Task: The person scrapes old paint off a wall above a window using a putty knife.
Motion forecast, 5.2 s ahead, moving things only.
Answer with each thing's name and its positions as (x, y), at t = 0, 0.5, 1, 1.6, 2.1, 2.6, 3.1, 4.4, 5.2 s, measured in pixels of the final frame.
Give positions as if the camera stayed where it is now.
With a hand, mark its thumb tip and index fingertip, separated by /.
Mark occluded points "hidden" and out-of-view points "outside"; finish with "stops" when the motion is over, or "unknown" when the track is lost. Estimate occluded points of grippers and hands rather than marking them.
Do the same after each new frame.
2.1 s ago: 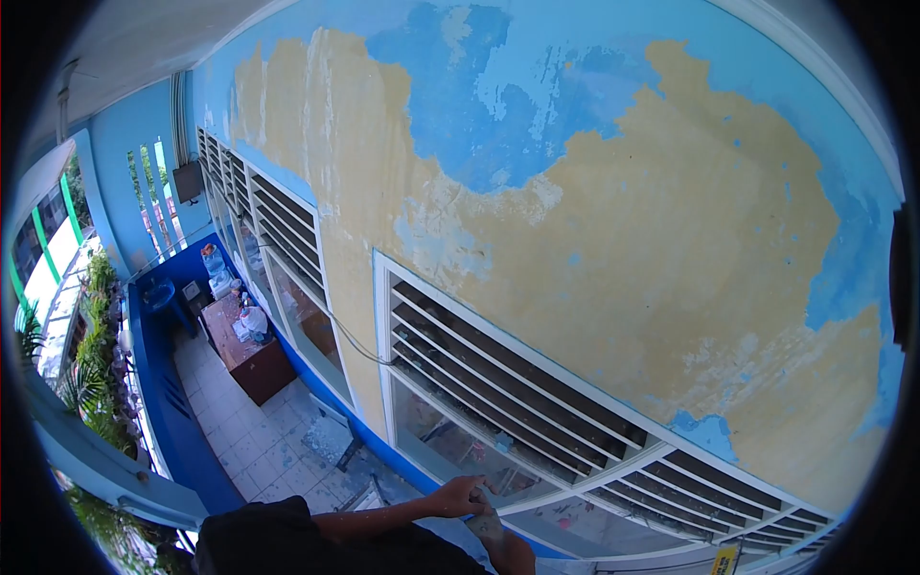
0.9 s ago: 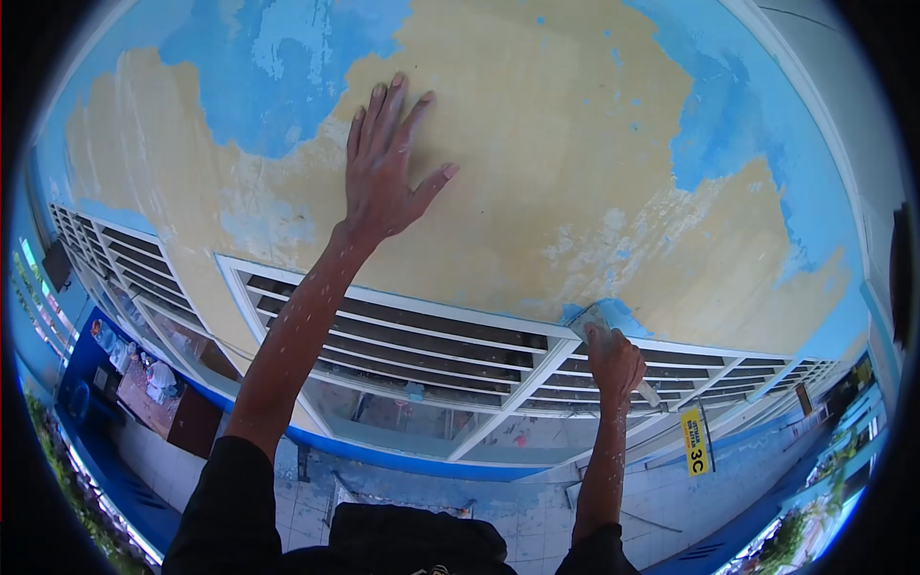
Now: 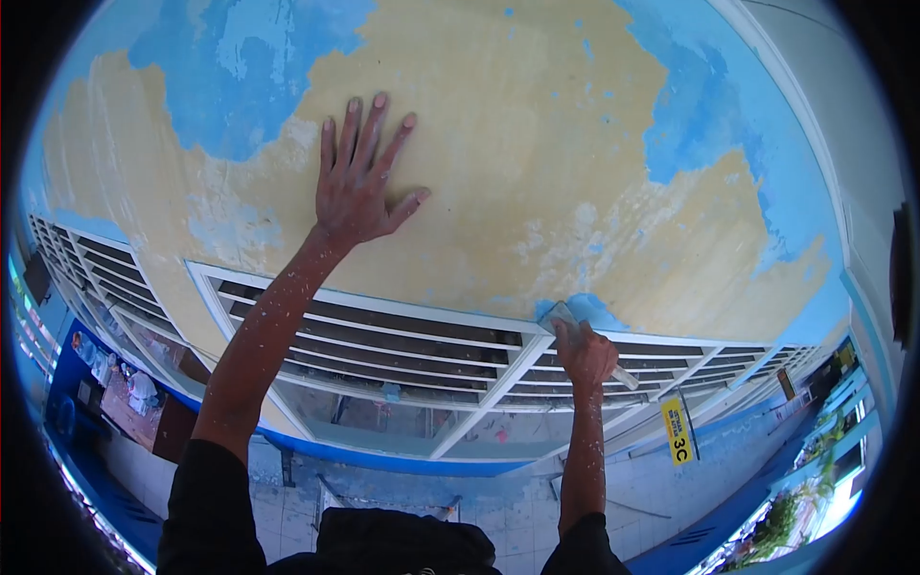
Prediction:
metal putty knife: (579, 338) (589, 347) (558, 340) (577, 343) (589, 340) (588, 340) (552, 352) (584, 336) (573, 329)
right hand: (562, 322)/(582, 333) (567, 327)/(581, 343) (540, 323)/(555, 333) (563, 322)/(579, 337) (557, 312)/(577, 324) (564, 319)/(585, 335) (544, 323)/(552, 343) (560, 315)/(577, 330) (546, 315)/(567, 323)

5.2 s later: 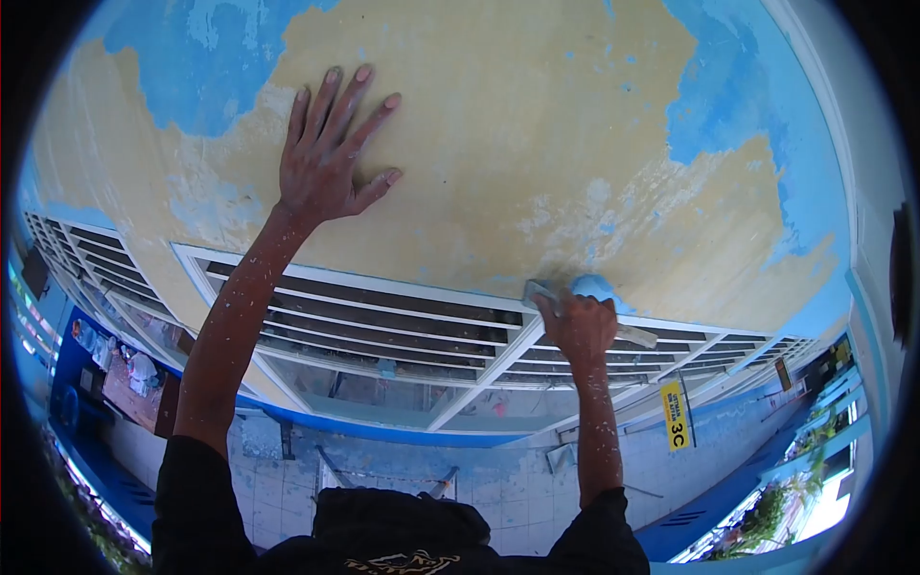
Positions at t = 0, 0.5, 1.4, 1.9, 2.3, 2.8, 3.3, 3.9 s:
metal putty knife: (578, 313) (605, 310) (598, 314) (573, 327) (542, 325) (547, 335) (585, 323) (510, 323)
right hand: (549, 298)/(572, 306) (565, 289)/(588, 300) (560, 297)/(583, 308) (549, 301)/(566, 321) (538, 296)/(538, 311) (541, 303)/(544, 327) (562, 300)/(579, 321) (518, 311)/(504, 316)

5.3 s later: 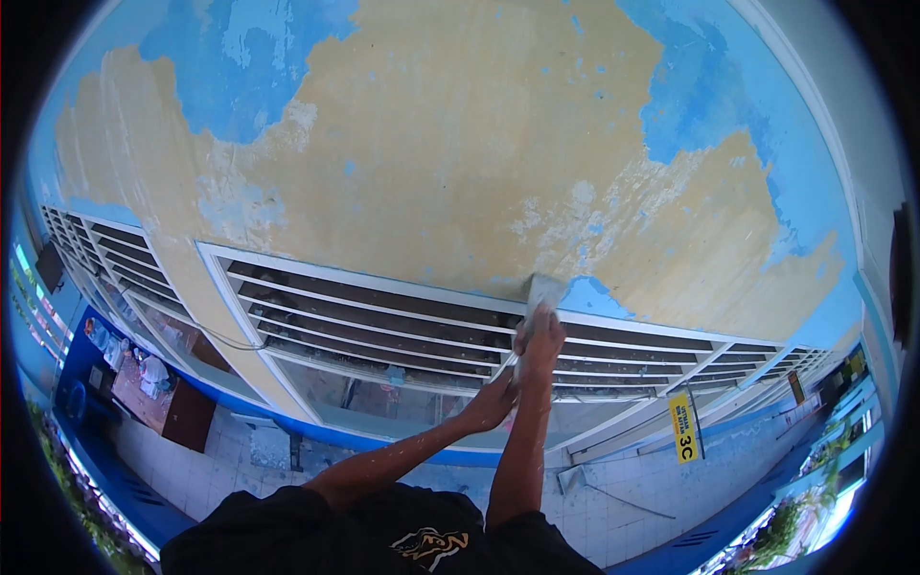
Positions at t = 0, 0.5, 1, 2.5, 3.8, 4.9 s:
metal putty knife: (533, 319) (521, 320) (501, 308) (513, 316) (451, 302) (431, 475)
left hand: (516, 389)/(510, 370) (506, 385)/(503, 367) (490, 383)/(490, 363) (396, 218)/(358, 173) (392, 224)/(358, 182) (418, 454)/(417, 457)
right hand: (543, 305)/(528, 314) (529, 305)/(516, 316) (503, 298)/(487, 311) (501, 297)/(516, 308) (443, 281)/(459, 290) (430, 494)/(442, 472)

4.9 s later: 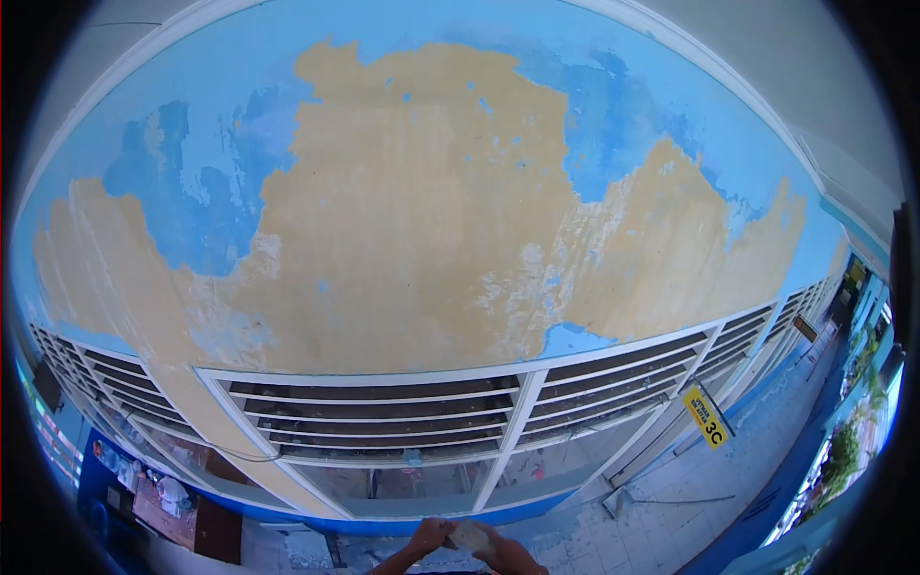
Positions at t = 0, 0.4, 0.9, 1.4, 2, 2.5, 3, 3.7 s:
metal putty knife: (471, 538) (572, 396) (539, 373) (579, 358) (577, 370) (588, 360) (592, 361) (615, 360)
left hand: (454, 522)/(453, 525) (394, 257)/(385, 226) (417, 114)/(427, 59) stops
right hand: (475, 554)/(481, 532) (560, 409)/(571, 385) (527, 381)/(551, 358) (565, 368)/(579, 352) (571, 372)/(584, 357) (587, 366)/(593, 355) (583, 366)/(596, 355) (608, 357)/(615, 350)

